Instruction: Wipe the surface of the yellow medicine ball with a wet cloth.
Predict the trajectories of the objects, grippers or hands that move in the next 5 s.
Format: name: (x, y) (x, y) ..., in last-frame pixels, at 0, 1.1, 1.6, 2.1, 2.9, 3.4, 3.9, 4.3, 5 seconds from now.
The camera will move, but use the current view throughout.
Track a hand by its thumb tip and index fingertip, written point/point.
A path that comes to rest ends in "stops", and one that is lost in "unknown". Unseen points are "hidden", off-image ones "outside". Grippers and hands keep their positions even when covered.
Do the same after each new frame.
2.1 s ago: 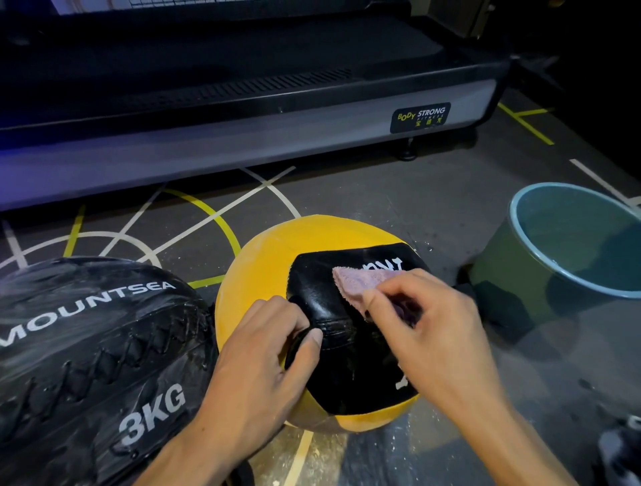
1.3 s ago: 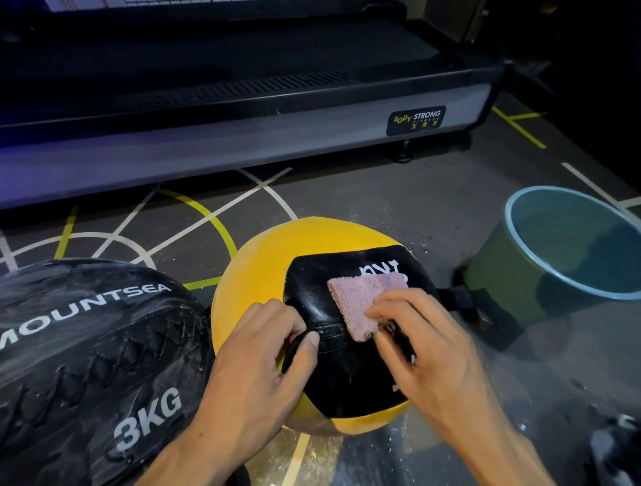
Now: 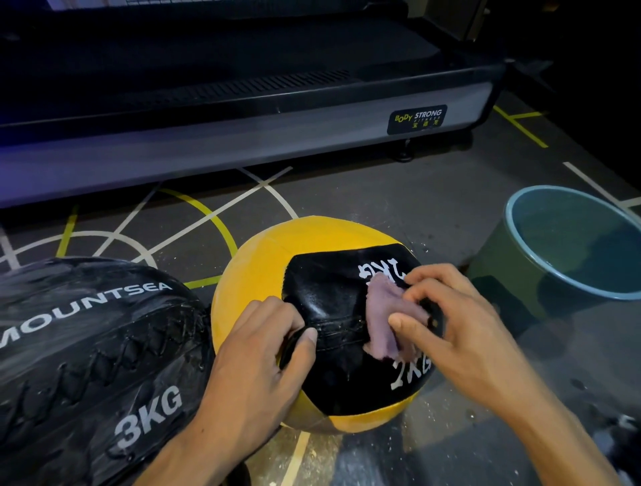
yellow and black 2KG medicine ball: (325, 322) (325, 323) (323, 323) (329, 321) (330, 320) (329, 316) (341, 303) (347, 303) (343, 311)
small pink cloth: (391, 317) (291, 269) (389, 261) (442, 292) (432, 309) (441, 321) (384, 283) (424, 295) (350, 344)
left hand: (313, 326)/(298, 345) (314, 341)/(313, 340) (300, 341)/(302, 337) (300, 332)/(303, 334) (287, 320)/(292, 315) (289, 304)/(294, 304) (330, 277)/(338, 283) (341, 278)/(348, 295) (330, 317)/(320, 337)
right hand: (392, 317)/(403, 314) (301, 283)/(276, 270) (403, 272)/(379, 252) (457, 300)/(451, 268) (438, 338)/(441, 301) (443, 337)/(445, 301) (406, 312)/(396, 274) (442, 328)/(436, 290) (366, 384)/(346, 348)

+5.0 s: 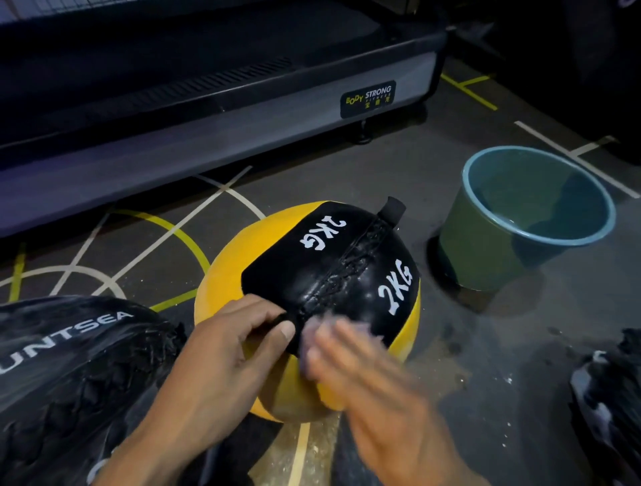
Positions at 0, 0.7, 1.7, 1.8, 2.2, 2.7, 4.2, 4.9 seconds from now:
yellow and black 2KG medicine ball: (309, 308) (298, 333) (310, 347) (312, 349) (306, 343) (306, 340) (304, 340) (304, 330)
small pink cloth: (322, 339) (368, 300) (338, 250) (384, 236) (356, 278) (382, 271) (294, 391) (367, 284)
left hand: (294, 317)/(289, 338) (308, 324)/(309, 284) (330, 367)/(330, 324) (334, 370)/(332, 327) (327, 357)/(328, 317) (318, 350)/(323, 311) (274, 292)/(295, 265) (316, 317)/(304, 256)
right hand: (345, 375)/(319, 343) (377, 334)/(364, 300) (362, 261)/(333, 251) (402, 238)/(380, 227) (367, 303)/(347, 278) (398, 294)/(383, 266) (322, 364)/(289, 363) (396, 305)/(374, 274)

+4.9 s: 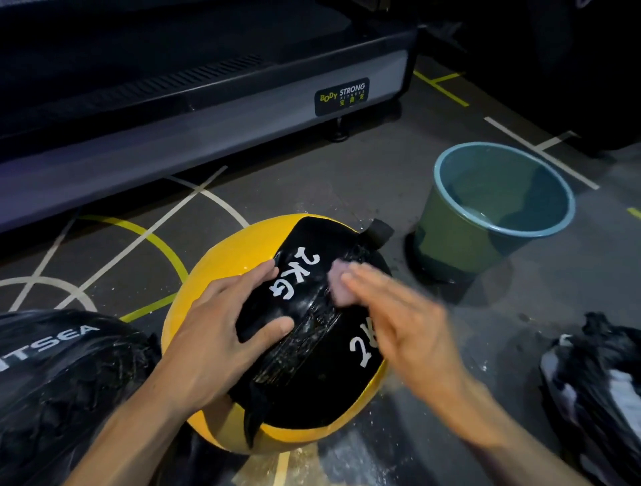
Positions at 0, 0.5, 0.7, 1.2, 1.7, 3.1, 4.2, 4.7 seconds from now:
yellow and black 2KG medicine ball: (278, 333) (277, 333) (282, 334) (282, 321) (281, 311) (287, 350) (276, 368) (288, 369)
small pink cloth: (342, 283) (355, 286) (388, 261) (349, 308) (360, 283) (398, 276) (332, 292) (360, 269)
left hand: (289, 319)/(277, 257) (278, 325)/(271, 261) (280, 326)/(275, 263) (277, 287)/(272, 241) (278, 264)/(276, 224) (244, 230)/(245, 232) (260, 284)/(267, 260) (275, 278)/(266, 274)
right hand: (371, 302)/(348, 272) (373, 312)/(359, 282) (393, 264)/(385, 245) (367, 332)/(354, 303) (370, 314)/(365, 281) (407, 295)/(408, 266) (356, 311)/(336, 284) (378, 285)/(365, 261)

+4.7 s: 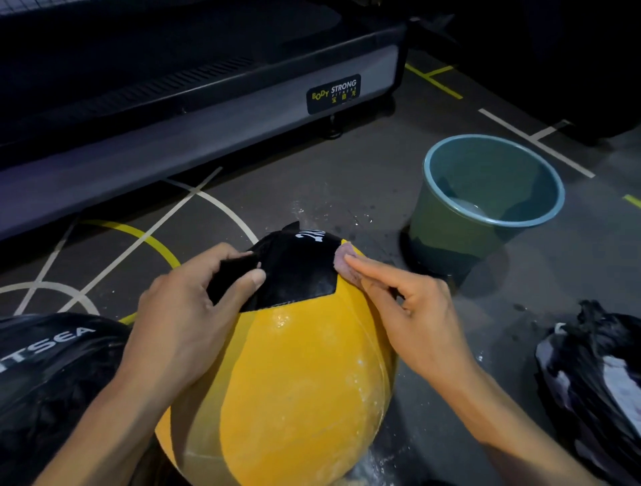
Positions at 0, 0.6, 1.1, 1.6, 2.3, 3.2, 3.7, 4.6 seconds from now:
yellow and black 2KG medicine ball: (275, 361) (374, 335) (343, 341) (328, 343) (314, 349) (316, 341) (325, 330) (336, 312)
small pink cloth: (347, 263) (489, 247) (343, 311) (358, 287) (410, 245) (414, 286) (422, 260) (377, 260)
left hand: (260, 273)/(254, 270) (326, 234)/(312, 249) (313, 286)/(315, 240) (280, 299)/(285, 248) (245, 321)/(256, 270) (266, 292)/(269, 250) (277, 276)/(282, 236) (307, 243)/(294, 218)
right hand: (365, 278)/(352, 255) (506, 266)/(497, 236) (357, 358)/(317, 329) (369, 333)/(333, 300) (419, 248)/(409, 230) (426, 311)/(415, 280) (428, 275)/(424, 246) (390, 272)/(378, 247)

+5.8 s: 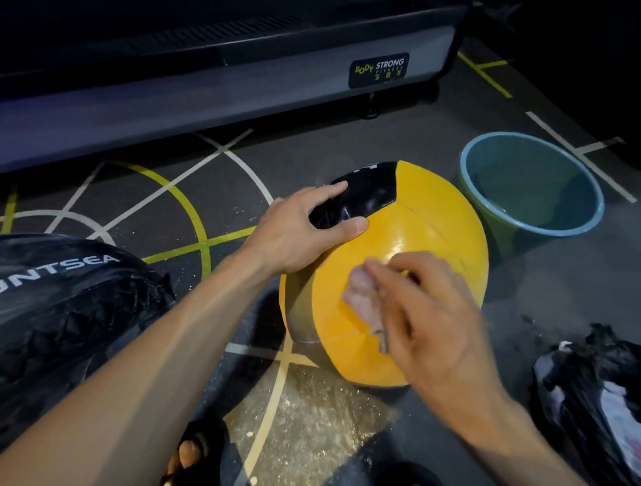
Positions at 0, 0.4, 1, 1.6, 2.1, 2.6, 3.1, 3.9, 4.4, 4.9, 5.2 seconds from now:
yellow and black 2KG medicine ball: (384, 273) (388, 279) (386, 272) (386, 273) (355, 265) (346, 268) (347, 268) (350, 270) stops
small pink cloth: (365, 299) (387, 282) (314, 339) (319, 300) (363, 299) (454, 230) (429, 306) (358, 355) (331, 347) (353, 323) (366, 303)
left hand: (368, 218)/(348, 180) (359, 222)/(356, 192) (359, 226)/(357, 189) (356, 224)/(356, 188) (286, 225)/(292, 190) (274, 227)/(284, 194) (274, 223)/(287, 191) (278, 222)/(289, 191) (284, 219)/(293, 189) (290, 214)/(303, 187) (283, 215)/(299, 187)
right hand: (377, 286)/(371, 265) (402, 274)/(397, 246) (333, 348)/(317, 333) (334, 306)/(324, 291) (363, 308)/(361, 283) (458, 237)/(454, 217) (438, 307)/(427, 285) (368, 364)/(351, 346) (322, 361)/(311, 348) (327, 337)/(326, 316) (366, 326)/(356, 300)

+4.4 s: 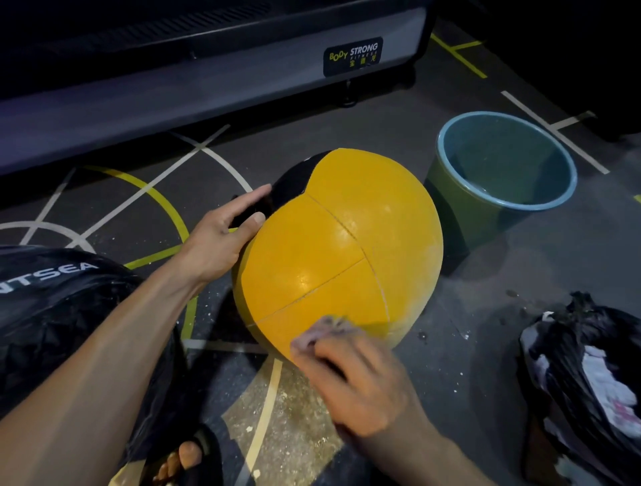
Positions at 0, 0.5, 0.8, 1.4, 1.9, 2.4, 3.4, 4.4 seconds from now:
yellow and black 2KG medicine ball: (339, 258) (341, 258) (338, 260) (323, 263) (308, 263) (300, 269) (297, 274) (321, 284)
small pink cloth: (320, 336) (340, 310) (351, 289) (343, 279) (372, 242) (410, 206) (406, 229) (439, 288)
left hand: (265, 212)/(272, 181) (271, 207)/(281, 178) (263, 208)/(277, 178) (316, 226)/(306, 172) (284, 230)/(280, 176) (263, 258)/(259, 193) (253, 271)/(247, 204) (277, 249)/(266, 162)
right hand: (312, 350)/(301, 338) (315, 326)/(313, 305) (352, 311)/(340, 287) (341, 300)/(327, 285) (369, 265)/(356, 241) (415, 220)/(406, 194) (415, 235)/(407, 212) (438, 283)/(441, 257)

